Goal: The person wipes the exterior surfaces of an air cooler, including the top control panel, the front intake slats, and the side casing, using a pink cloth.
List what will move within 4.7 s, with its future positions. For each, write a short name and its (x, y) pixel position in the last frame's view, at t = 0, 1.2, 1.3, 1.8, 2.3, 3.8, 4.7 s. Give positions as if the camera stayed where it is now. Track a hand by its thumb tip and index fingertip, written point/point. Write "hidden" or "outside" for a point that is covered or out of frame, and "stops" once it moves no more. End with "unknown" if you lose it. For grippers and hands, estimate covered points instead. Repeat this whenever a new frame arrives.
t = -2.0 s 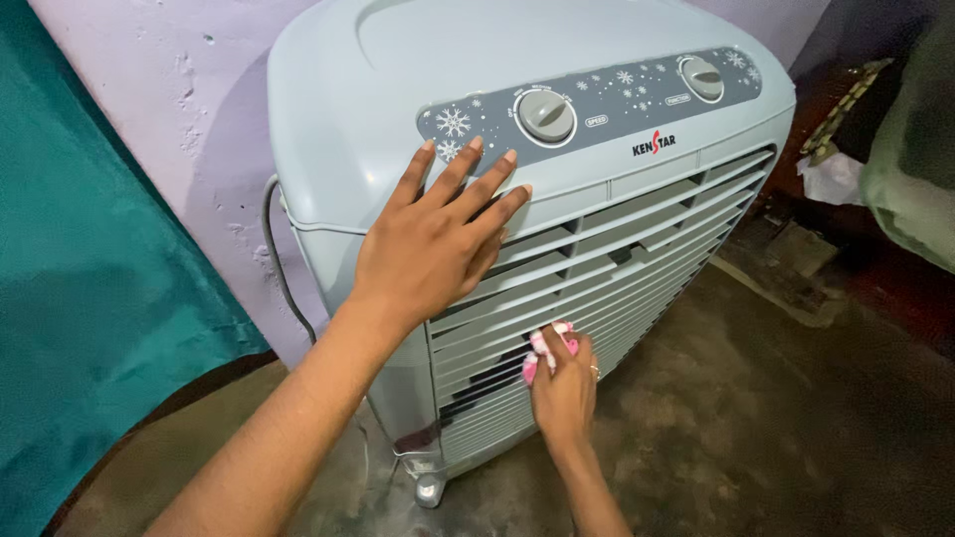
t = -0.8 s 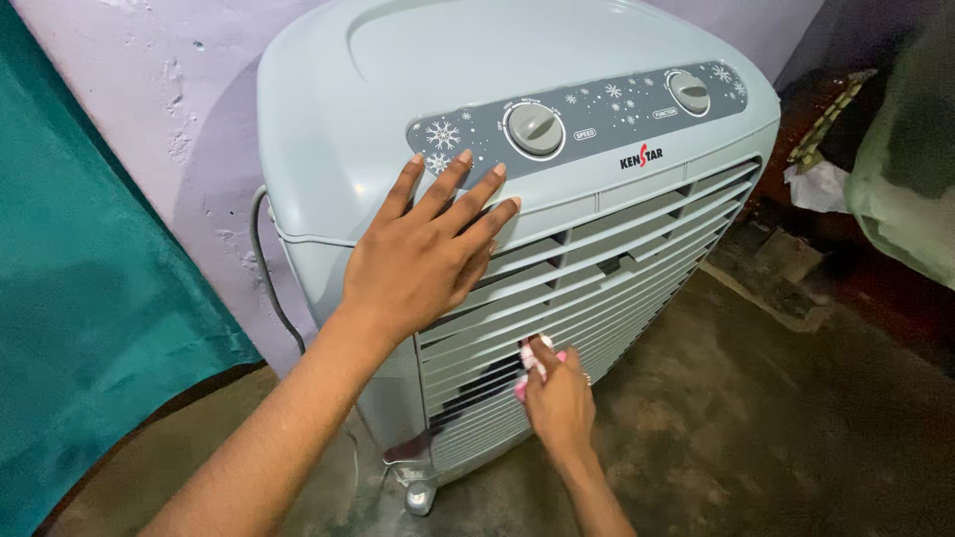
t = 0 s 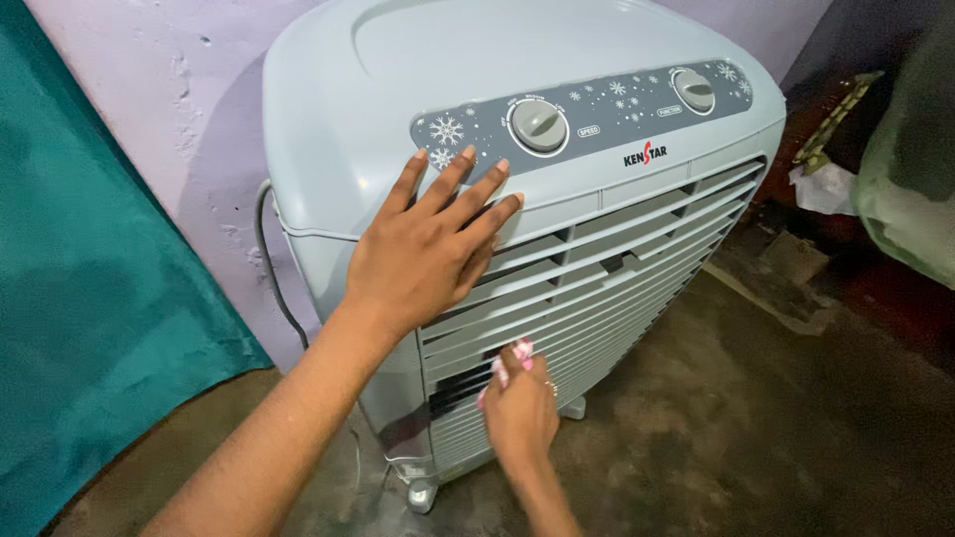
pink and white cloth: (510, 365) (457, 399) (435, 415) (502, 375) (471, 391) (557, 353) (584, 346)
right hand: (495, 378)/(502, 352) (458, 413)/(457, 370) (435, 416)/(433, 370) (507, 396)/(495, 356) (463, 413)/(471, 356) (560, 346)/(561, 323) (586, 351)/(589, 319)

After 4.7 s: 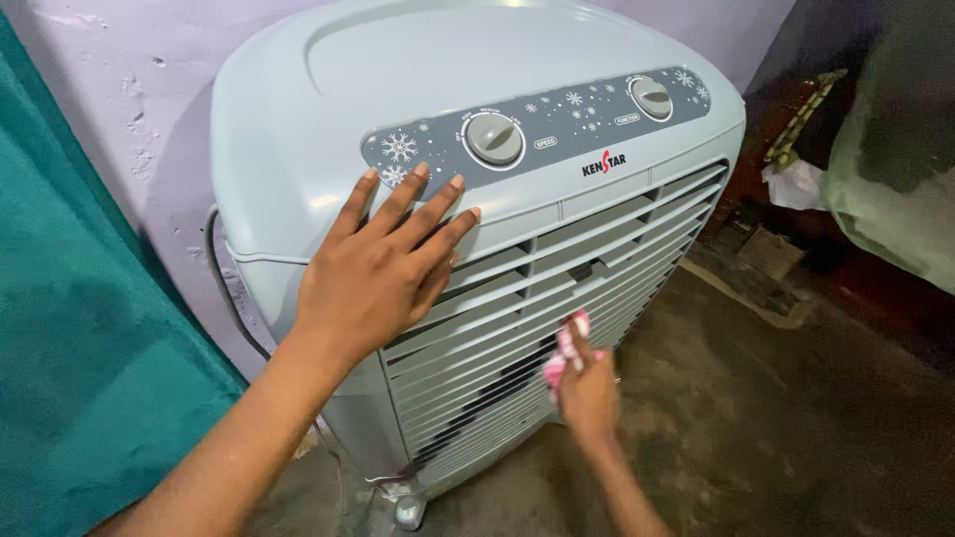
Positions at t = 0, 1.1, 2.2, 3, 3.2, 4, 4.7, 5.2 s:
pink and white cloth: (569, 352) (499, 383) (470, 395) (469, 434) (534, 398) (461, 412) (486, 406) (502, 388)
right hand: (570, 358)/(572, 325) (508, 381)/(509, 344) (474, 399)/(470, 359) (481, 404)/(454, 415) (547, 397)/(554, 376) (459, 423)/(456, 378) (477, 410)/(481, 376) (493, 396)/(491, 370)

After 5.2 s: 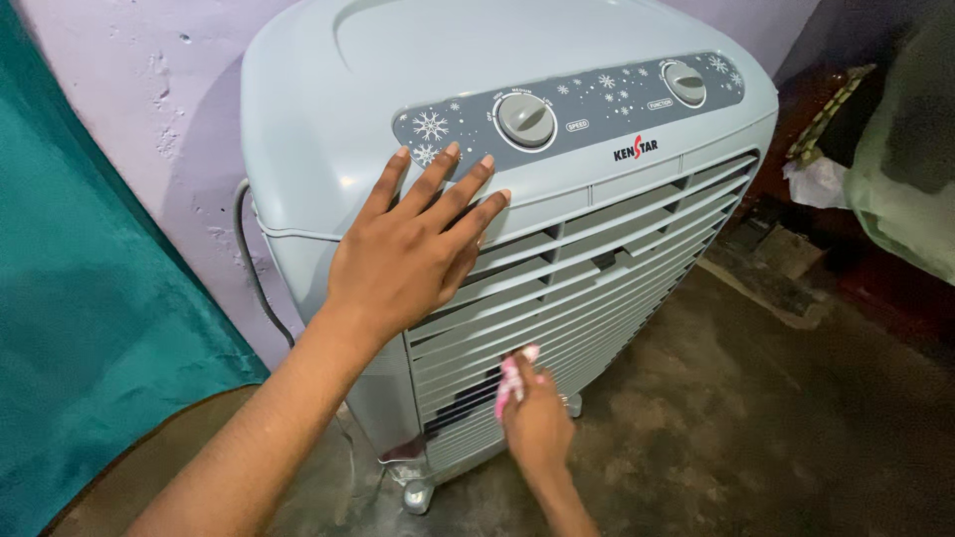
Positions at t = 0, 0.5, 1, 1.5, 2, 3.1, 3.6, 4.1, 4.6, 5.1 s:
pink and white cloth: (512, 380) (440, 421) (417, 455) (491, 395) (463, 405) (549, 417) (510, 386) (482, 402) (489, 404) (509, 396)
right hand: (503, 389)/(501, 362) (439, 444)/(443, 385) (431, 439)/(424, 387) (489, 409)/(477, 365) (466, 415)/(461, 381) (565, 409)/(554, 391) (501, 401)/(514, 365) (480, 400)/(483, 372) (488, 397)/(496, 368) (505, 393)/(513, 368)

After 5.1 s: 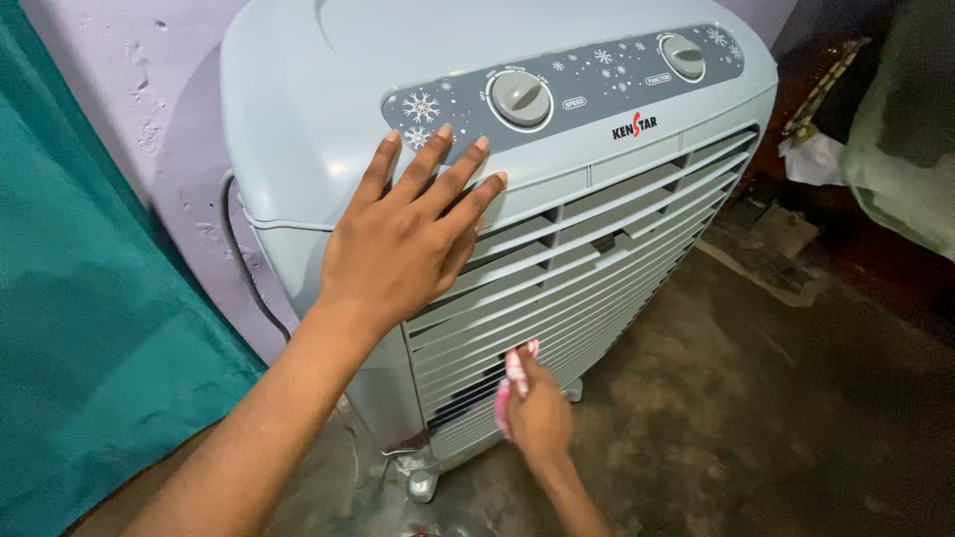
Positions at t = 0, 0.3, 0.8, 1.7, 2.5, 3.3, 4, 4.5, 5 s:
pink and white cloth: (513, 382) (455, 415) (453, 404) (460, 409) (436, 419) (451, 459) (517, 418) (493, 414) (506, 455)
left hand: (472, 222)/(498, 174) (471, 226)/(498, 175) (472, 220)/(501, 171) (472, 222)/(501, 173) (473, 222)/(499, 174) (471, 218)/(500, 171) (520, 449)/(519, 383) (505, 446)/(467, 355) (506, 446)/(487, 414)
right hand: (509, 379)/(516, 353) (462, 423)/(452, 379) (452, 409)/(451, 403) (461, 432)/(457, 396) (428, 424)/(437, 381) (465, 448)/(442, 410) (528, 416)/(511, 391) (520, 418)/(527, 379) (517, 442)/(512, 416)

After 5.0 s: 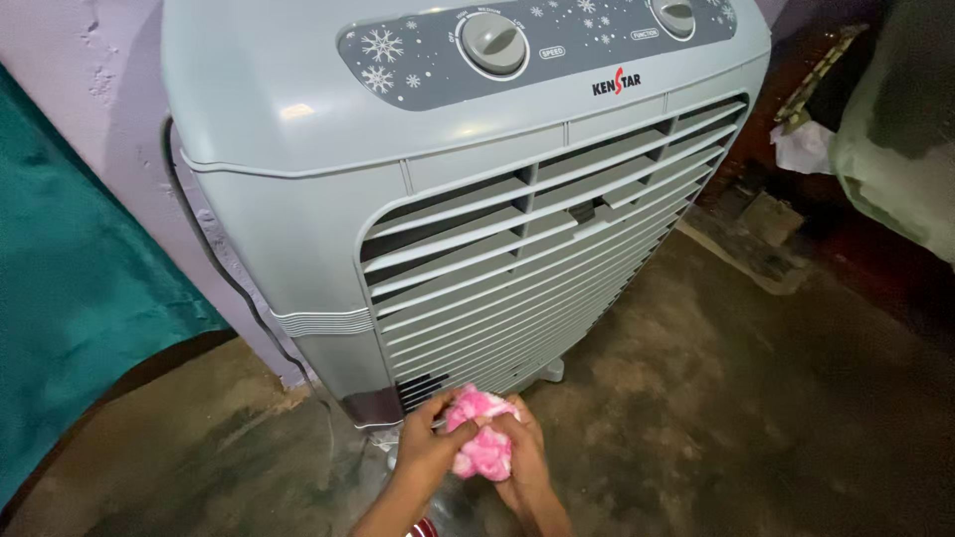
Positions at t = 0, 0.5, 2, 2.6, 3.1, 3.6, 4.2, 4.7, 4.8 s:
pink and white cloth: (480, 433) (503, 394) (481, 357) (459, 360) (491, 350) (459, 385) (472, 386) (455, 368) (416, 388)
left hand: (480, 423)/(463, 391) (472, 389)/(477, 363) (465, 263)/(502, 224) (475, 262)/(508, 220) stops
right hand: (491, 420)/(487, 394) (506, 379)/(515, 372) (479, 366)/(487, 338) (441, 370)/(457, 345) (480, 360)/(487, 329) (455, 390)/(441, 389) (466, 383)/(461, 353) (438, 377)/(448, 357) (418, 395)/(423, 365)

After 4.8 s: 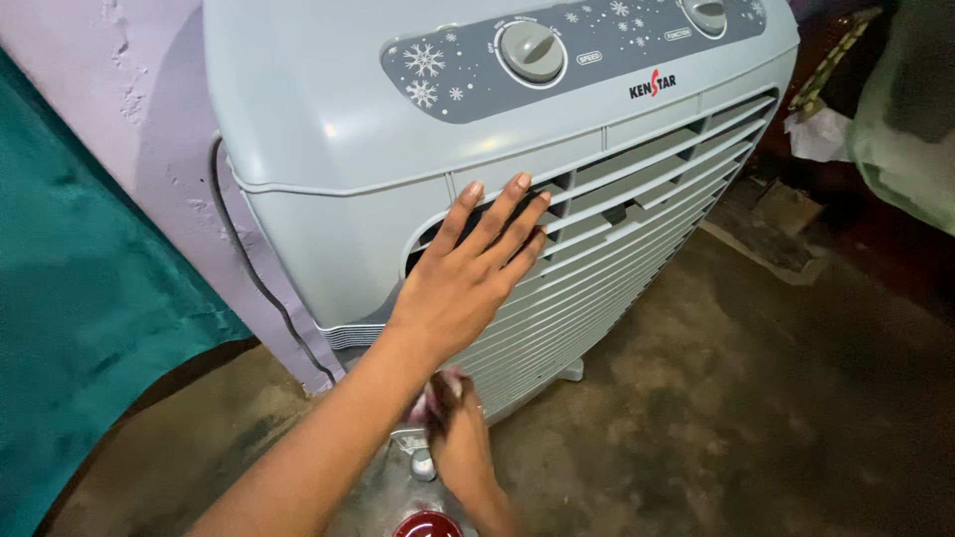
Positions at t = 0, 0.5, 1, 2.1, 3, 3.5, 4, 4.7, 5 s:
pink and white cloth: (439, 394) (477, 378) (521, 367) (458, 392) (459, 381) (497, 409) (512, 374) (519, 378) (467, 398)
left hand: (505, 270)/(537, 230) (516, 269)/(535, 229) (498, 275)/(532, 232) (495, 272)/(531, 232) (487, 271)/(529, 230) (490, 272)/(529, 233) (486, 267)/(529, 228) stops
right hand: (441, 401)/(444, 371) (474, 364)/(470, 360) (517, 377)/(537, 343) (464, 387)/(470, 373) (437, 391)/(478, 370) (503, 403)/(508, 373) (521, 370)/(526, 348) (527, 366)/(517, 367) (482, 392)/(475, 377)

